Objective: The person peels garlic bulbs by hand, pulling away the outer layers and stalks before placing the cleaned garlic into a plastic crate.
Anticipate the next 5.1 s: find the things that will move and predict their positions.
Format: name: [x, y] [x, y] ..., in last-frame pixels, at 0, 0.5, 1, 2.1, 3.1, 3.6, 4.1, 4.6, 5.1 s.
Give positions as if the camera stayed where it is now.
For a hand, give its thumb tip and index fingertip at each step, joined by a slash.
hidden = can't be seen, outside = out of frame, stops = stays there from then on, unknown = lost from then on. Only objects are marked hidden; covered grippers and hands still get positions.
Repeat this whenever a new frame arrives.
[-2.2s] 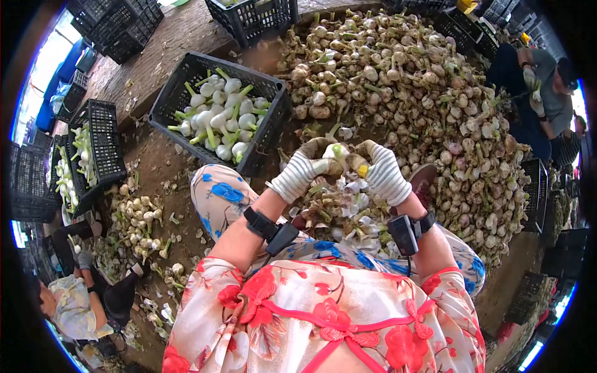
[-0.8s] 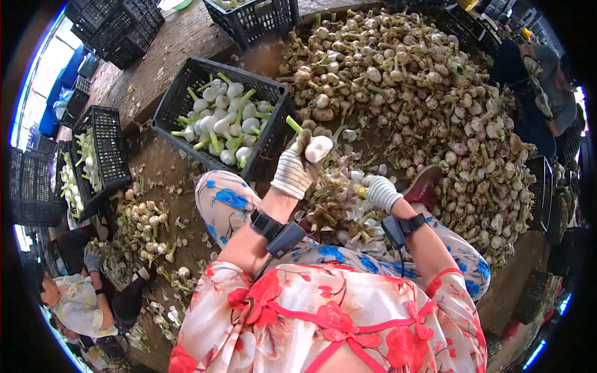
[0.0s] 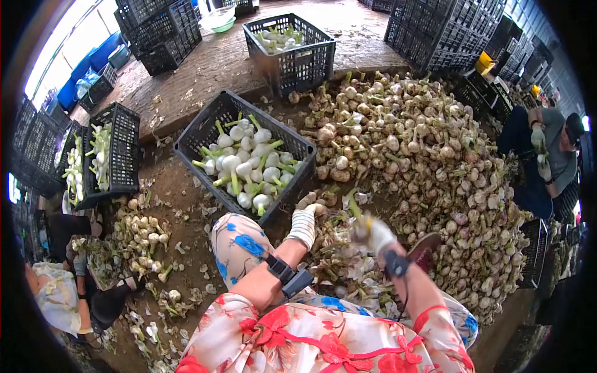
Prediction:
white garlic bulb with green stalk: hidden hidden hidden [366, 240] [361, 228] [360, 219] [369, 247] [359, 227] [359, 236]
left hand: [321, 206]/[314, 192] [328, 206]/[328, 199] [338, 217]/[336, 208] [370, 237]/[370, 222] [365, 232]/[365, 218] [368, 236]/[359, 203] [359, 249]/[374, 230] [354, 228]/[362, 212] [357, 231]/[366, 223]
right hand: [359, 214]/[356, 219] [372, 233]/[384, 224] [393, 208]/[395, 207] [376, 230]/[369, 228] [377, 227]/[371, 225] [381, 226]/[376, 221] [400, 212]/[398, 210] [378, 241]/[388, 227] [371, 226]/[369, 224]

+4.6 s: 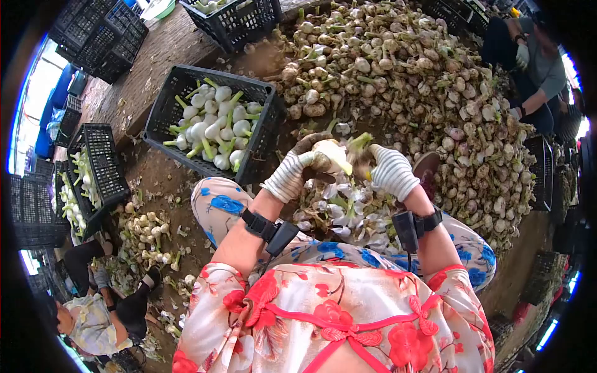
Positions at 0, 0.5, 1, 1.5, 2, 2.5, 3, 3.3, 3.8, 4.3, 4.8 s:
white garlic bulb with green stalk: [329, 155] [336, 166] [322, 149] [322, 143] [320, 147] [306, 147] [240, 125] hidden hidden hidden hidden
pinkish garlic bulb with thick green stalk: hidden hidden hidden hidden hidden hidden hidden hidden [445, 135] [359, 164] [355, 167]
left hand: [322, 156]/[331, 139] [327, 161]/[340, 150] [305, 135]/[314, 132] [318, 141]/[312, 134] [298, 135]/[303, 129] [292, 122]/[299, 124] [213, 119]/[239, 109] [293, 127]/[301, 128] [326, 136]/[327, 131] [350, 153]/[354, 143] [334, 143]/[365, 153]
right hand: [361, 168]/[371, 150] [348, 152]/[346, 151] [350, 159]/[352, 153] [322, 162]/[333, 148] [343, 165]/[346, 139] [335, 180]/[340, 174] [358, 173]/[361, 173] [441, 134]/[444, 124] [451, 128]/[453, 113] [363, 145]/[354, 144] [370, 157]/[361, 155]

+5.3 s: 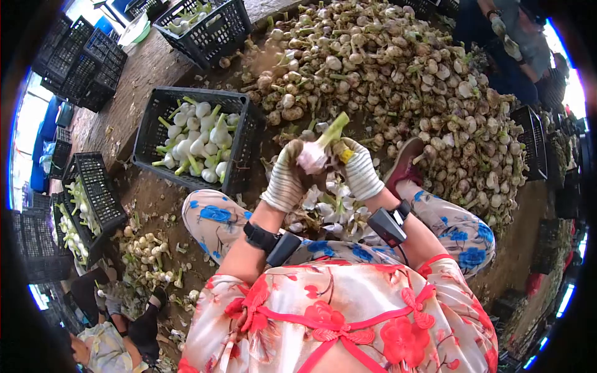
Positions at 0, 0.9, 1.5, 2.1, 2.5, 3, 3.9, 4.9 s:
pinkish garlic bulb with thick green stalk: [312, 157] [318, 149] [304, 161] [307, 160] [285, 151] [299, 159] [232, 138] hidden
left hand: [295, 145]/[317, 140] [301, 150]/[308, 135] [298, 153]/[305, 140] [297, 147]/[300, 136] [264, 131]/[278, 130] [295, 141]/[295, 136] [211, 130]/[231, 125] [369, 153]/[361, 121]
right hand: [335, 143]/[329, 142] [346, 134]/[339, 135] [351, 153]/[356, 149] [336, 170]/[334, 163] [335, 174]/[335, 169] [316, 159]/[314, 159] [352, 176]/[355, 169] [392, 120]/[377, 122]

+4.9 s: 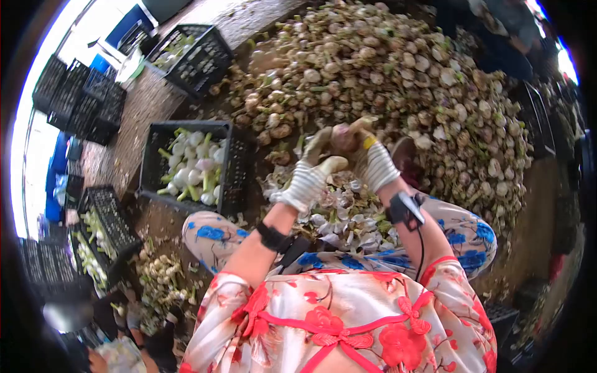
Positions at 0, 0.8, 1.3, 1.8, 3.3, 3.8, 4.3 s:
purple-tinged garlic bulb with stalk: [344, 139] [342, 189] [336, 193] [321, 186] [198, 149] [202, 168] [202, 168]
left hand: [339, 162]/[328, 132] [329, 189]/[357, 181] [334, 190]/[356, 202] [307, 188]/[338, 196] [188, 164]/[203, 152] [326, 182]/[313, 160] [299, 169]/[313, 164]
right hand: [361, 126]/[345, 130] [362, 187]/[354, 183] [364, 197]/[358, 182] [356, 181]/[343, 179] [375, 170]/[378, 159] [339, 156]/[333, 150] [325, 171]/[321, 171]

